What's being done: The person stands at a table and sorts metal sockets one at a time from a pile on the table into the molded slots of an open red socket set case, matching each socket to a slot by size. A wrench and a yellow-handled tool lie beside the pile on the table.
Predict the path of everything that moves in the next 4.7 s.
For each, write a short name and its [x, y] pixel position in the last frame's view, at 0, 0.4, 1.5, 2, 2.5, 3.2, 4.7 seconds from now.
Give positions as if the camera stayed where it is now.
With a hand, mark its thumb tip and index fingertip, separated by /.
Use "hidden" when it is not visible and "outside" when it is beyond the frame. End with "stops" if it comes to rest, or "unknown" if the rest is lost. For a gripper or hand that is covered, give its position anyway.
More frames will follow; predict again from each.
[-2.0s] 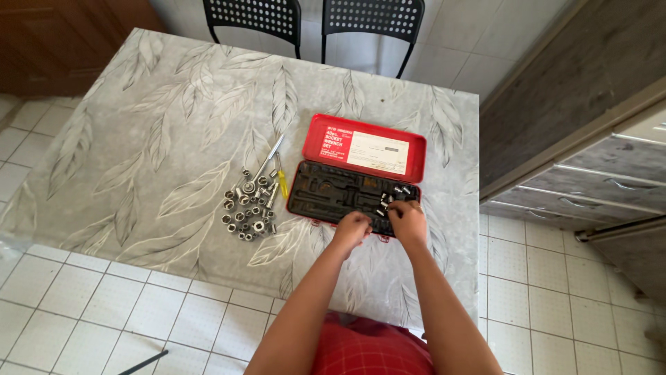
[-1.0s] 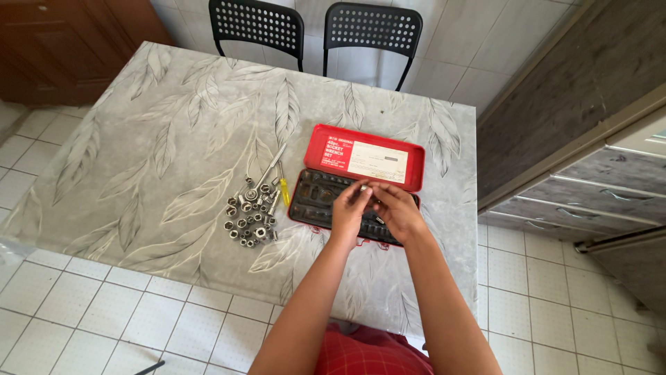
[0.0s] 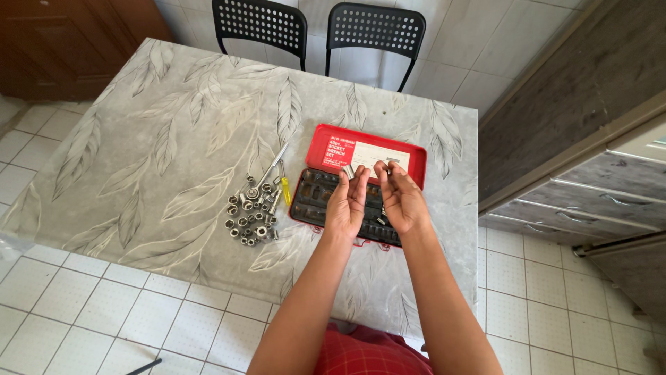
chrome socket: [350, 172] [348, 170] [352, 168] [287, 180] [227, 237] [225, 250] [229, 234]
chrome socket: [390, 169] [396, 174] [385, 192] [335, 206] [290, 218] [281, 216] hidden
left hand: [342, 174]/[355, 171] [339, 174]/[355, 172] [349, 173]/[348, 169] [288, 182]/[286, 174] [236, 224]/[227, 223] [232, 248]/[224, 243] [256, 207]/[254, 192]
right hand: [397, 170]/[391, 165] [407, 165]/[392, 165] [388, 170]/[384, 167] [308, 201]/[302, 194] [285, 222]/[285, 215] [280, 219]/[276, 214] [306, 197]/[302, 190]

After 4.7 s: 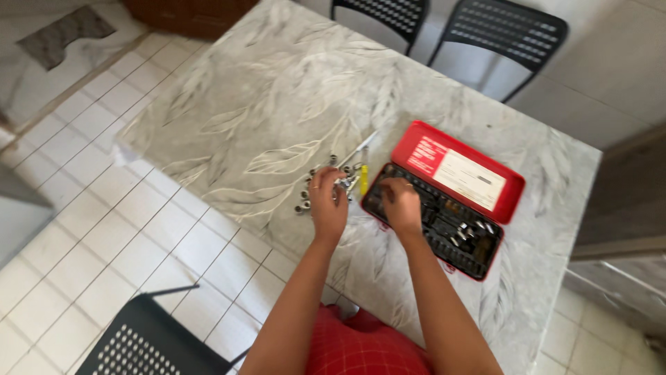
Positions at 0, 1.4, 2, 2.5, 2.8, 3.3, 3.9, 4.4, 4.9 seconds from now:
small chrome socket: hidden [454, 236] [460, 226] [466, 218] [468, 187] [493, 170] [499, 177] [507, 167] [513, 172]
left hand: [338, 189]/[342, 175] [432, 213]/[439, 203] [433, 214]/[440, 205] [434, 210]/[441, 201] [463, 193]/[463, 179] [480, 171]/[486, 165] [486, 170]/[498, 161] [503, 169]/[507, 161] [506, 174]/[521, 171]
right hand: [386, 192]/[383, 184] [450, 237]/[457, 232] [445, 239]/[456, 230] [457, 215]/[460, 215] [481, 187]/[474, 187] [492, 182]/[496, 163] [494, 183]/[501, 171] [506, 180]/[515, 166] [507, 182]/[538, 168]

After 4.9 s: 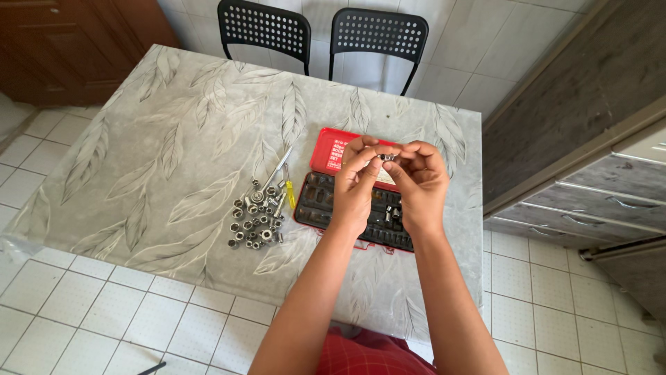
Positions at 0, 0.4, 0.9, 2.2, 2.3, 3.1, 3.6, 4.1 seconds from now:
small chrome socket: [387, 157] [382, 156] [376, 160] [284, 235] [282, 235] hidden hidden hidden
left hand: [380, 160]/[392, 155] [372, 159]/[381, 150] [368, 163]/[371, 155] [284, 249]/[288, 245] [285, 255]/[289, 250] [315, 236]/[324, 234] [375, 214]/[379, 211] [377, 212]/[381, 211]
right hand: [388, 167]/[405, 149] [385, 164]/[401, 146] [373, 166]/[387, 151] [284, 242]/[278, 232] [282, 240]/[277, 231] [324, 206]/[322, 199] [390, 210]/[395, 203] [388, 219]/[391, 209]

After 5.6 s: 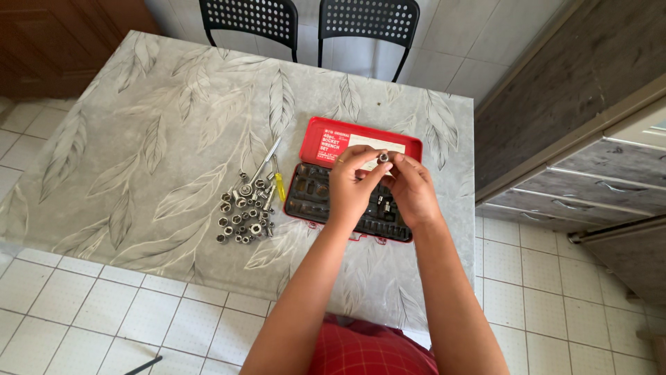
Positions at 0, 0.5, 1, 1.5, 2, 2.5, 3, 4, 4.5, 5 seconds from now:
short chrome socket: [383, 158] [382, 160] [375, 159] [379, 156] [367, 161] [315, 178] [257, 202] [231, 184] hidden hidden
left hand: [388, 165]/[384, 152] [383, 170]/[379, 154] [370, 167]/[371, 151] [370, 166]/[374, 148] [371, 164]/[370, 156] [298, 190]/[292, 171] [219, 224]/[211, 212] [219, 206]/[213, 197] [313, 178]/[312, 167] [353, 185]/[355, 176]
right hand: [401, 156]/[384, 157] [392, 157]/[386, 161] [371, 167]/[379, 156] [376, 166]/[384, 156] [382, 162]/[370, 164] [312, 178]/[312, 173] [244, 207]/[244, 198] [230, 188]/[221, 178] [349, 187]/[349, 181] [385, 211]/[385, 200]

